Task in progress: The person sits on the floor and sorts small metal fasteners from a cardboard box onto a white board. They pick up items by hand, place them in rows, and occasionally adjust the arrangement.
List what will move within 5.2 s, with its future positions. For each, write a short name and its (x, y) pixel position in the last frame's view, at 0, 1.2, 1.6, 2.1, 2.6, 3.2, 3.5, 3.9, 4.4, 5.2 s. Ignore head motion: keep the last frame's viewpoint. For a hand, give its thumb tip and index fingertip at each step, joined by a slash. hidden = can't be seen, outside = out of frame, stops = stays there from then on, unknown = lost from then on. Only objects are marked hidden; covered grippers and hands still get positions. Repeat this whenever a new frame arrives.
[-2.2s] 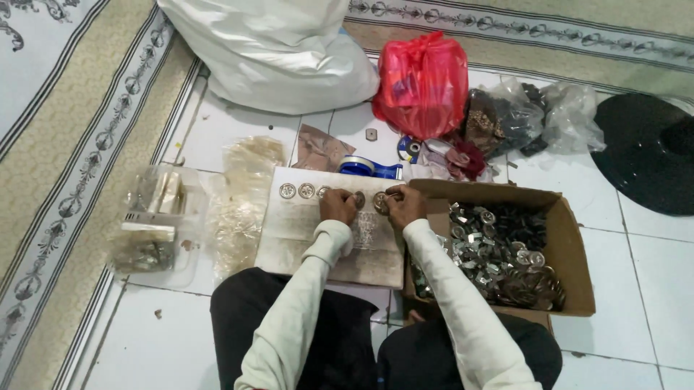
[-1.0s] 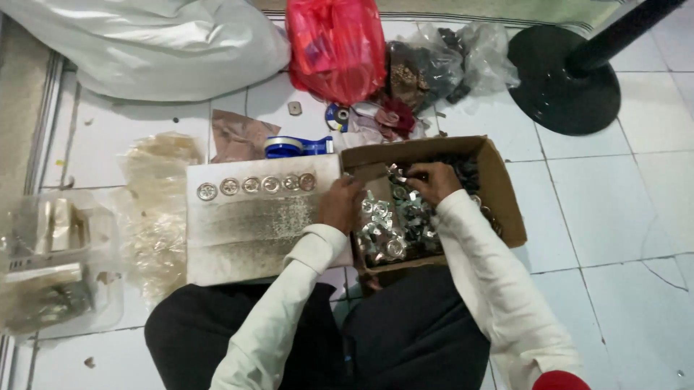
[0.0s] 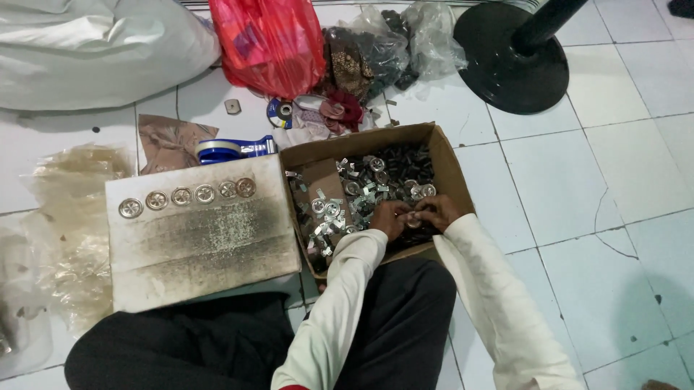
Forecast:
round silver metal disc: hidden hidden hidden (391, 211) (183, 223) (137, 226) (139, 228) (118, 237) stops
round silver metal disc: hidden hidden hidden (428, 197) (256, 205) (152, 226) (146, 228) (143, 233) stops
left hand: (410, 215)/(410, 209) (403, 201)/(408, 200) (405, 201)/(404, 196) (396, 208)/(396, 200) (179, 219)/(179, 213) (130, 225)/(130, 222) (130, 226)/(125, 223) (277, 207)/(278, 200) (390, 215)/(393, 208) (379, 216)/(382, 206)
right hand: (415, 213)/(414, 205) (420, 206)/(418, 190) (416, 210)/(424, 199) (431, 194)/(435, 187) (265, 202)/(265, 191) (158, 219)/(164, 211) (160, 218)/(164, 206) (349, 189)/(349, 178) (405, 223)/(404, 214) (424, 211)/(421, 206)

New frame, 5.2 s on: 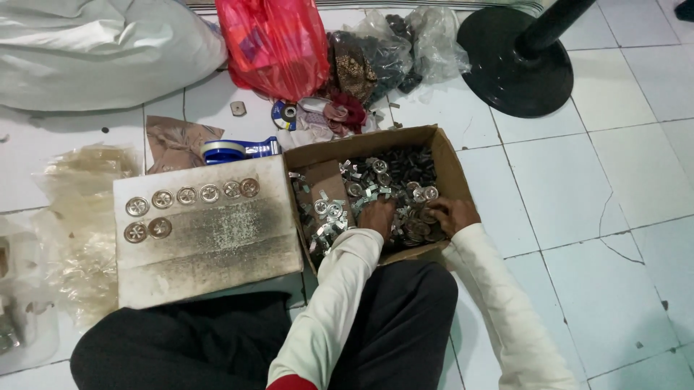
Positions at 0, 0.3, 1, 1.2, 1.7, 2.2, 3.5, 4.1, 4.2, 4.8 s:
round silver metal disc: hidden hidden (372, 208) (323, 200) (193, 225) (180, 223) (186, 220) stops
round silver metal disc: hidden (430, 213) (414, 193) (362, 183) (226, 216) (205, 214) stops
left hand: (387, 215)/(390, 205) (396, 210)/(398, 208) (372, 203)/(372, 201) (328, 192)/(330, 190) (188, 222)/(189, 221) (187, 231)/(177, 218) (375, 212)/(376, 211) (411, 219)/(405, 225) (409, 219)/(406, 225) (402, 218)/(399, 224)
right hand: (432, 210)/(429, 205) (435, 212)/(434, 204) (419, 192)/(421, 186) (367, 182)/(370, 173) (230, 213)/(232, 205) (215, 225)/(218, 201) (414, 210)/(409, 202) (432, 228)/(435, 211) (427, 224)/(426, 219) (434, 221)/(444, 226)

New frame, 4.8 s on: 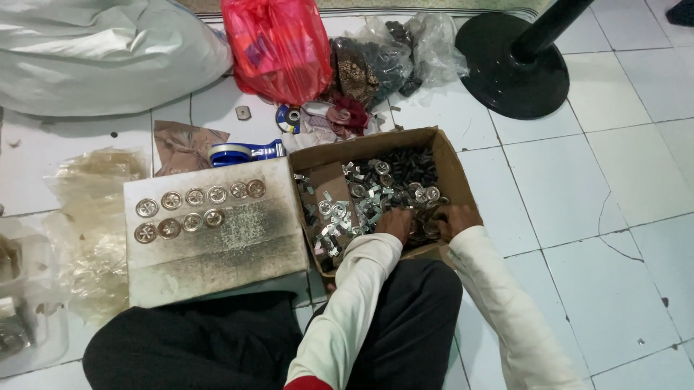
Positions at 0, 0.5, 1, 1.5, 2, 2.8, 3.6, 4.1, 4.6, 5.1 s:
round silver metal disc: hidden hidden hidden hidden hidden (396, 215) (246, 211) (242, 213) (247, 211) (249, 211)
round silver metal disc: hidden hidden hidden hidden hidden (434, 194) (271, 205) stops
left hand: (406, 220)/(403, 225) (408, 227)/(409, 227) (407, 232)/(414, 220) (403, 237)/(404, 215) (404, 234)/(403, 212) (398, 221)/(392, 203) (243, 207)/(240, 204) (250, 221)/(242, 217) (253, 222)/(251, 219) (231, 226)/(225, 220)
right hand: (437, 222)/(447, 226) (434, 217)/(447, 224) (436, 232)/(432, 221) (424, 219)/(419, 214) (434, 221)/(430, 212) (437, 199)/(437, 196) (272, 203)/(272, 195) (259, 218)/(259, 196) (267, 217)/(266, 197) (261, 217)/(259, 197)

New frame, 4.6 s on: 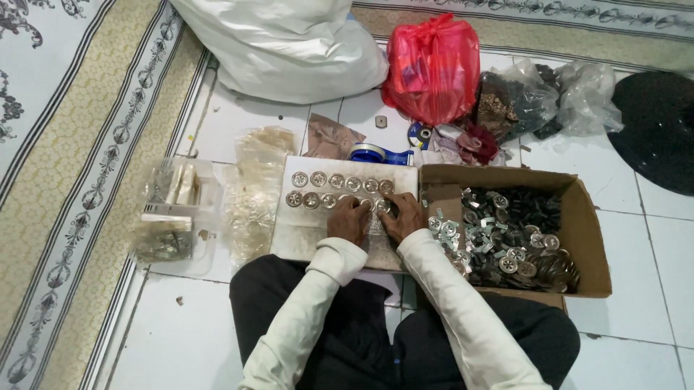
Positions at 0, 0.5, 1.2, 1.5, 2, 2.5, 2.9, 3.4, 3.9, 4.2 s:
round silver metal disc: hidden hidden hidden hidden hidden hidden hidden hidden (488, 231) (423, 218)
round silver metal disc: hidden hidden hidden hidden hidden hidden hidden hidden (527, 235) (459, 210)
left hand: (369, 215)/(368, 212) (350, 213)/(348, 206) (364, 206)/(362, 206) (471, 236)/(470, 235) (505, 261)/(502, 263) (508, 253)/(501, 258) (498, 253)/(497, 256) (495, 252)/(488, 258) (491, 229)/(490, 226) (416, 217)/(416, 212)
right hand: (379, 214)/(383, 196) (378, 212)/(381, 195) (410, 206)/(410, 193) (523, 233)/(515, 224) (526, 265)/(525, 254) (532, 262)/(528, 256) (537, 267)/(529, 251) (528, 266)/(525, 256) (527, 233)/(529, 226) (468, 215)/(469, 205)

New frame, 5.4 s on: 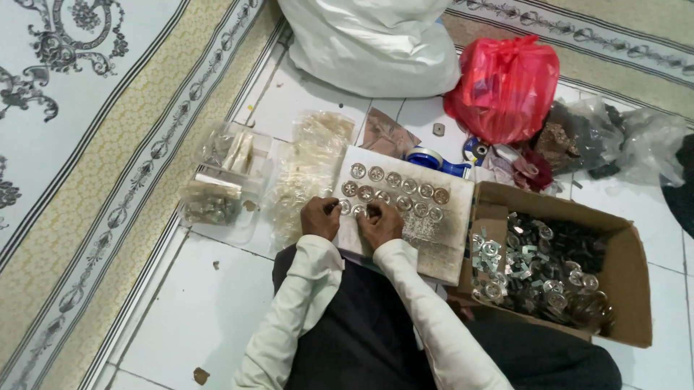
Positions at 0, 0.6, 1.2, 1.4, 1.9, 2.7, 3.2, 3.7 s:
round silver metal disc: hidden hidden hidden hidden (554, 279) (398, 230) (374, 218) (380, 216)
round silver metal disc: hidden hidden hidden hidden (576, 292) (434, 238) (392, 222) hidden
left hand: (339, 207)/(336, 200) (495, 255)/(495, 250) (538, 282)/(541, 279) (544, 282)/(546, 278) (545, 272)/(544, 270) (393, 226)/(391, 221) (369, 216)/(366, 212) (403, 221)/(407, 212)
right hand: (358, 215)/(368, 206) (557, 270)/(554, 259) (562, 299)/(563, 289) (562, 297)/(562, 291) (585, 293)/(582, 283) (439, 237)/(443, 232) (397, 223)/(400, 216) (490, 229)/(491, 224)

